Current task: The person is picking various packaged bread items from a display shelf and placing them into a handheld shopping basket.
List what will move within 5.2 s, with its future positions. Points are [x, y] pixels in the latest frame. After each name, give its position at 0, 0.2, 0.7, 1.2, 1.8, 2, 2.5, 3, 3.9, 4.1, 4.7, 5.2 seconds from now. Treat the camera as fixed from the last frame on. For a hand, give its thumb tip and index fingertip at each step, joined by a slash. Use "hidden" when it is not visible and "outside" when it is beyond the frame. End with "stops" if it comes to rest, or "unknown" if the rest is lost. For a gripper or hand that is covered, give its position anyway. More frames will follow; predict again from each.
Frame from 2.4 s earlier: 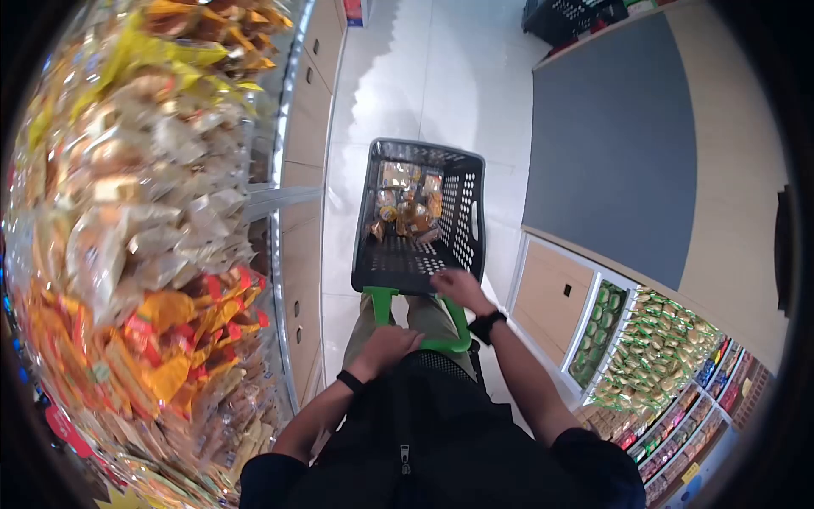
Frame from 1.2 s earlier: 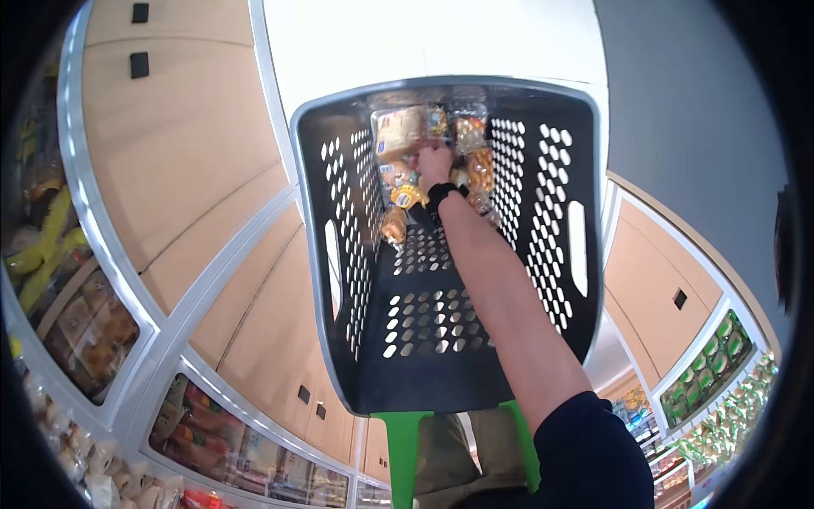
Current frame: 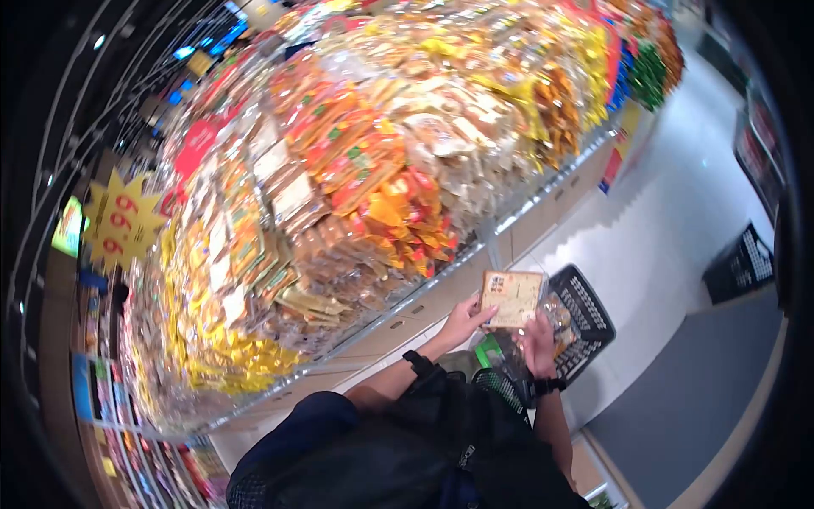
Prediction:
black shopping basket with green handle: [560, 328] [560, 328] [515, 349] [478, 349] [478, 349] [478, 349] [478, 349] [478, 349] [478, 349] [478, 349] [478, 349] [510, 342]
square beige toast packet: [513, 298] [469, 313] [379, 323] [340, 331] [371, 323] [365, 321] [304, 196] [291, 203] [294, 198] stops
left hand: [494, 307]/[497, 299] [444, 323]/[447, 313] [339, 333]/[351, 326] [300, 332]/[313, 324] [320, 327]/[335, 327] [311, 323]/[327, 321] [257, 266]/[268, 249] [240, 251]/[232, 242] [264, 239]/[260, 224] [259, 236]/[258, 220] [361, 325]/[362, 300] [457, 388]/[470, 374]
right hand: [527, 319]/[527, 303] [494, 335]/[495, 322] [474, 374]/[479, 359] [416, 367]/[426, 357] [376, 322]/[377, 314] [360, 315]/[362, 303] [276, 182]/[284, 190] [281, 200]/[288, 181] [279, 214]/[277, 200] [283, 226]/[276, 207] [472, 345]/[481, 336] [478, 407]/[490, 400]

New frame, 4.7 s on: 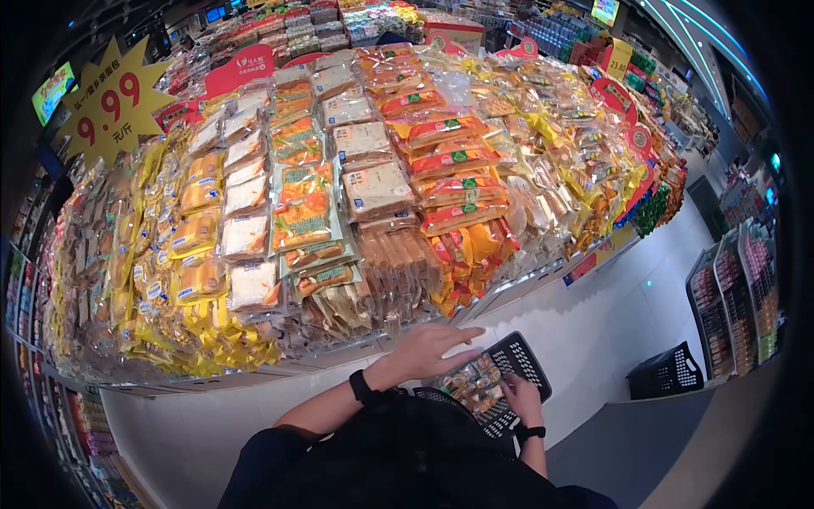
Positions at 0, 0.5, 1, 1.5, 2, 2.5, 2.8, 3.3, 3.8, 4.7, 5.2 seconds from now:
black shopping basket with green handle: [496, 382] [509, 388] [469, 400] [435, 408] [452, 408] [467, 390] [442, 394] [450, 386] [442, 389] [471, 405] [471, 405]
small yellow waffle packet with blue label: hidden hidden hidden [419, 389] [419, 389] [419, 389] [419, 389] [419, 389] [418, 380] [504, 383] [468, 411]
left hand: [471, 352]/[476, 328] [471, 422]/[480, 410] [423, 438]/[446, 429] [373, 443]/[392, 434] [388, 440]/[392, 442] [390, 433]/[399, 434] [373, 432]/[384, 437] [390, 410]/[387, 426] [382, 421]/[372, 433] [428, 432]/[445, 411] [468, 427]/[467, 408]
right hand: [500, 384]/[503, 378] [473, 442]/[480, 437] [443, 445]/[449, 448] [404, 442]/[399, 444] [439, 433]/[431, 433] [438, 407]/[438, 407] [437, 394]/[441, 391] [436, 389]/[438, 388] [424, 384]/[431, 380] [518, 386]/[519, 378] [474, 425]/[478, 411]

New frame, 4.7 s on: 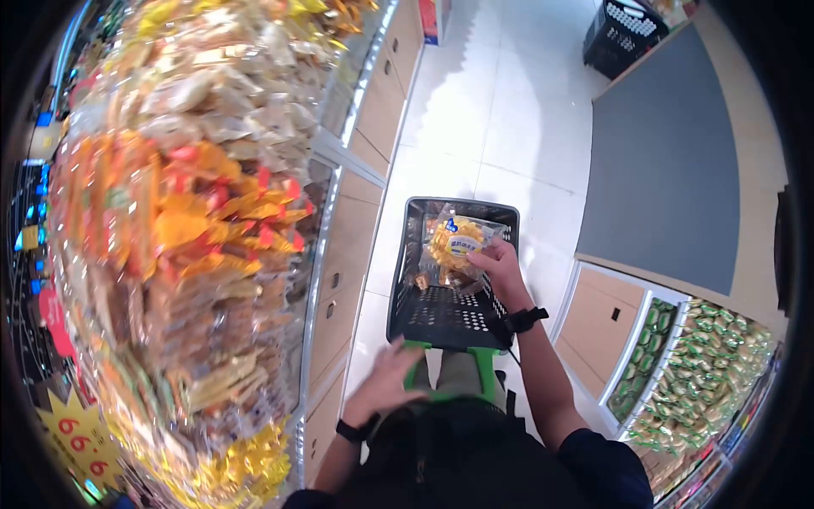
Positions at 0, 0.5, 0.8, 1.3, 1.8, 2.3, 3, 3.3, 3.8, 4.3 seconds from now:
black shopping basket with green handle: [454, 277] [454, 277] [454, 277] [427, 368] [356, 464] outside stops
small yellow waffle packet with blue label: [458, 243] [425, 361] [353, 411] [295, 477] outside outside [212, 508] outside outside outside
left hand: [425, 390]/[421, 350] [420, 420]/[403, 387] [351, 452]/[341, 434] [298, 504]/[287, 493] outside outside outside outside outside outside
right hand: [468, 250]/[463, 232] [441, 386]/[429, 366] [431, 369]/[429, 357] [419, 393]/[426, 383] [410, 421]/[419, 411] [319, 468]/[319, 457] outside outside outside outside

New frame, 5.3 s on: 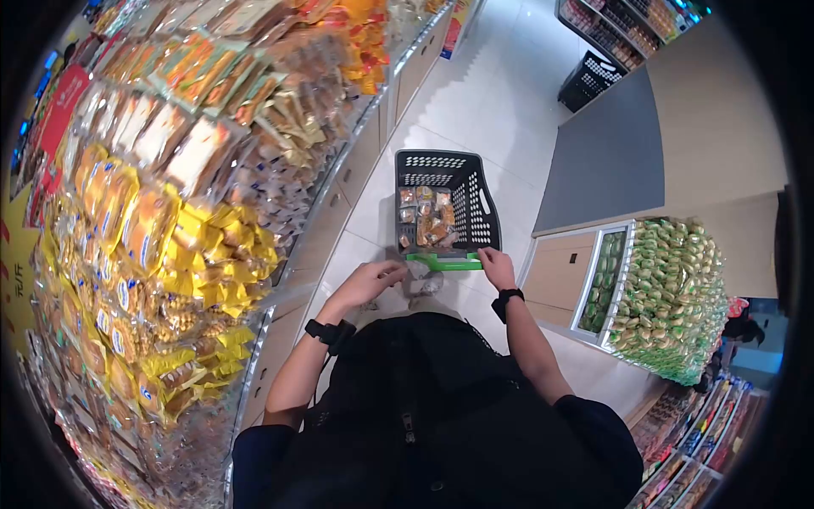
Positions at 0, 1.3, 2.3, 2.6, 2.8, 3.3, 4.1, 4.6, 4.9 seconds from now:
black shopping basket with green handle: [444, 207] [439, 178] [422, 193] [425, 193] [438, 195] stops
small yellow waffle packet with blue label: [425, 195] [425, 195] [413, 186] [415, 182] [415, 170] [444, 173] [339, 278] [229, 299] [163, 343]
left hand: [405, 270]/[406, 269] [458, 225]/[444, 235] [439, 225]/[443, 227] [436, 219]/[435, 215] [416, 192]/[414, 189] [421, 136]/[431, 142] [321, 304]/[312, 298] [225, 353]/[201, 354] [174, 380]/[158, 381]
right hand: [479, 249]/[482, 248] [442, 189]/[444, 195] [419, 184]/[418, 181] [425, 172]/[422, 171] [436, 158]/[431, 154] [487, 170]/[478, 168] [385, 301]/[373, 304] [275, 339]/[245, 329] [189, 353]/[155, 340]

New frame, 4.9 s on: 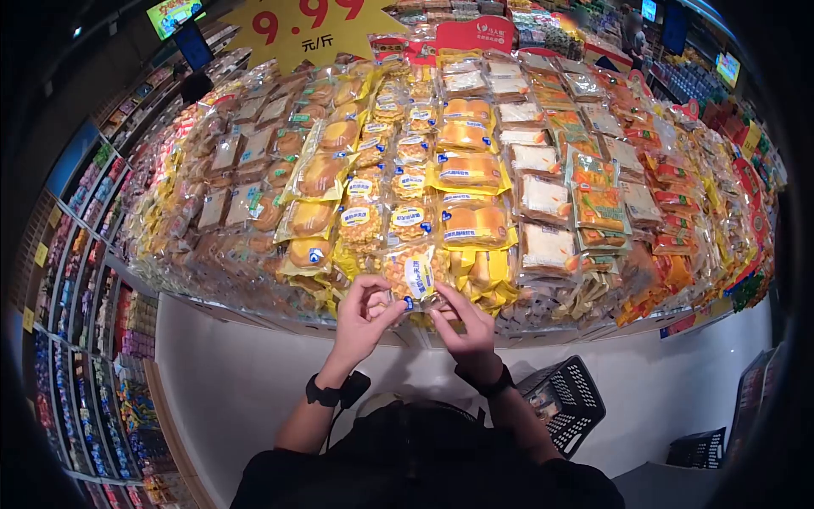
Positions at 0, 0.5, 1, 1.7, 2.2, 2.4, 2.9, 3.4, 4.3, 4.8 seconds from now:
black shopping basket with green handle: [555, 405] [555, 405] [555, 405] [555, 405] [555, 405] [555, 405] [555, 405] [541, 414] [542, 411] [538, 408]
small yellow waffle packet with blue label: [412, 275] [387, 152] [387, 157] [384, 160] [367, 153] [360, 153] hidden hidden hidden hidden
left hand: [399, 301]/[386, 283] [368, 182]/[358, 152] [331, 188]/[330, 172] [321, 207]/[327, 190] [315, 294]/[325, 279] [359, 344]/[367, 338] [472, 447]/[482, 440] [519, 453]/[536, 444] [543, 407]/[540, 404] [556, 386]/[554, 384]
right hand: [434, 312]/[437, 281] [401, 175]/[409, 149] [405, 165]/[412, 157] [409, 171]/[405, 162] [376, 171]/[386, 161] [377, 209]/[387, 187] [539, 454]/[543, 451] [545, 472]/[548, 471] [568, 428]/[566, 430] [546, 412]/[540, 416]

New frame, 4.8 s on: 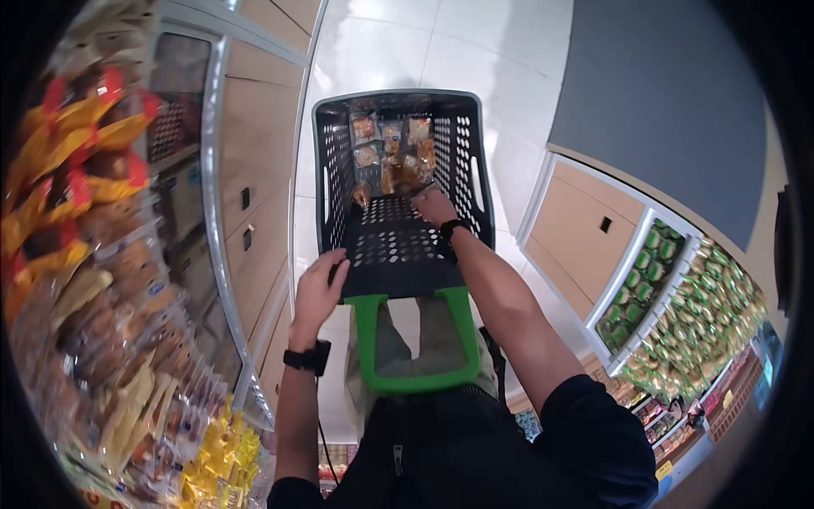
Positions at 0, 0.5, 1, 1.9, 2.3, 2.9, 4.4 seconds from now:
black shopping basket with green handle: [401, 197] [392, 191] [383, 183] [378, 177] [381, 177] [411, 202] [411, 202]
golden bread roll in clear wrapper: [361, 193] [361, 193] [355, 191] [358, 191] [365, 197] [416, 236] outside
left hand: [345, 261]/[341, 250] [355, 248]/[355, 238] [353, 251]/[354, 243] [359, 253]/[354, 246] [362, 252]/[356, 244] [372, 329]/[369, 304] outside
right hand: [413, 197]/[416, 203] [388, 171]/[394, 168] [351, 190]/[354, 172] [350, 187]/[349, 177] [356, 183]/[355, 184] [469, 217]/[460, 219] outside

